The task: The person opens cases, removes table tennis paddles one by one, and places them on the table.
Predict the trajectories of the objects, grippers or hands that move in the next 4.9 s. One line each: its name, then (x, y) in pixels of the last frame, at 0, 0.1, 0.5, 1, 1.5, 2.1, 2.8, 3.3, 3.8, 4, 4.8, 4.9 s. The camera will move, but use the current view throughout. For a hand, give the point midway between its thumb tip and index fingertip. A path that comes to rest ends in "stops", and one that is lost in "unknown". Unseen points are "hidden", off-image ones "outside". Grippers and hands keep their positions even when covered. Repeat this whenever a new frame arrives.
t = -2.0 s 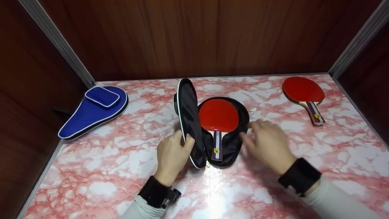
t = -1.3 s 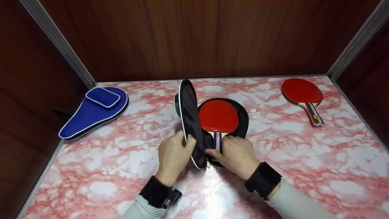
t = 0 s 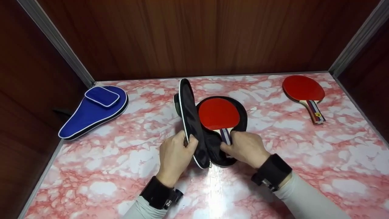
red table tennis paddle: (221, 120) (221, 120) (223, 120) (241, 110) (270, 97) (292, 92) (310, 89) (312, 90) (308, 91) stops
right hand: (232, 144) (232, 143) (238, 141) (254, 132) (278, 118) (298, 112) (314, 108) (319, 109) (316, 109) (316, 109) (314, 107) (315, 105)

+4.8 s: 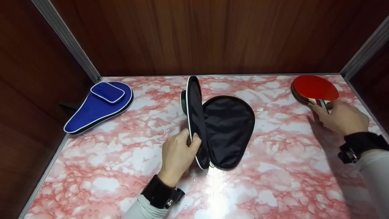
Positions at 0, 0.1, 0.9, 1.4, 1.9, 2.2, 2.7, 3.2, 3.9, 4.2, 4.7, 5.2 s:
green paddle case: (209, 127) (210, 127) (222, 125) (228, 126) (227, 130) (227, 130) (228, 130) (221, 124) (189, 104) (180, 97) (165, 94) (162, 93)
left hand: (195, 139) (196, 138) (221, 132) (236, 139) (239, 144) (240, 150) (233, 159) (229, 151) (199, 128) (188, 119) (176, 114) (172, 112)
right hand: (324, 110) (325, 108) (281, 118) (269, 124) (268, 125) (267, 127) (264, 128) (261, 129) (249, 127) stops

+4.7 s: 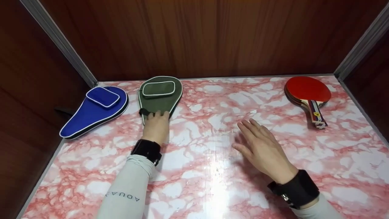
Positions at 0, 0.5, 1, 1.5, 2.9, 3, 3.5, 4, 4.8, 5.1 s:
blue paddle case: (96, 112) (96, 112) (96, 112) (96, 111) (104, 115) (105, 117) (106, 117) (107, 117) (105, 119) (106, 113)
left hand: (170, 117) (166, 115) (136, 103) (112, 110) (123, 114) (121, 112) (93, 117) (93, 124) (92, 122) (87, 111)

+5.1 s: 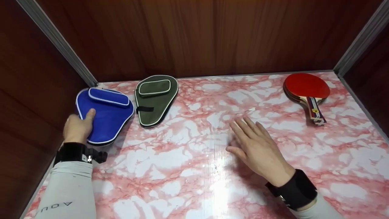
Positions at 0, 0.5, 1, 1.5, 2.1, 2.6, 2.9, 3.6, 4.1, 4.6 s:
blue paddle case: (106, 113) (120, 93) (181, 107) (208, 122) (215, 131) (214, 133) (214, 131) (215, 125) (215, 126) (216, 129)
left hand: (88, 112) (100, 93) (164, 101) (192, 113) (204, 120) (203, 120) (208, 114) (222, 126) stops
right hand: (232, 133) (235, 131) (242, 126) (246, 122) (247, 125) (246, 127) (245, 127) (243, 126) (230, 110) (241, 119)

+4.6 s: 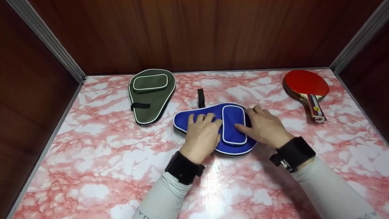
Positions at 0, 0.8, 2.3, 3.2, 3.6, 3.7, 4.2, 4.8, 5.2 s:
left hand: (223, 126) (236, 131) (230, 129) (230, 129) (230, 129) (230, 129) (230, 129) (237, 141) (234, 143)
right hand: (243, 117) (238, 112) (256, 128) (257, 137) (254, 142) (253, 144) (250, 145) (264, 135) (266, 130)

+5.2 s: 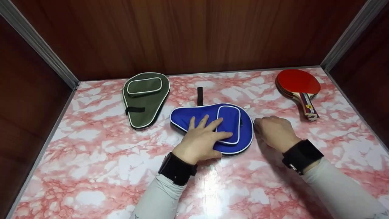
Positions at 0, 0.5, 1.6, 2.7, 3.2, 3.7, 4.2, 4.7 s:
left hand: (229, 143) (231, 141) (231, 141) (225, 134) stops
right hand: (261, 129) (260, 126) (258, 140) (259, 129) (260, 128) (259, 131) (256, 138) (251, 146)

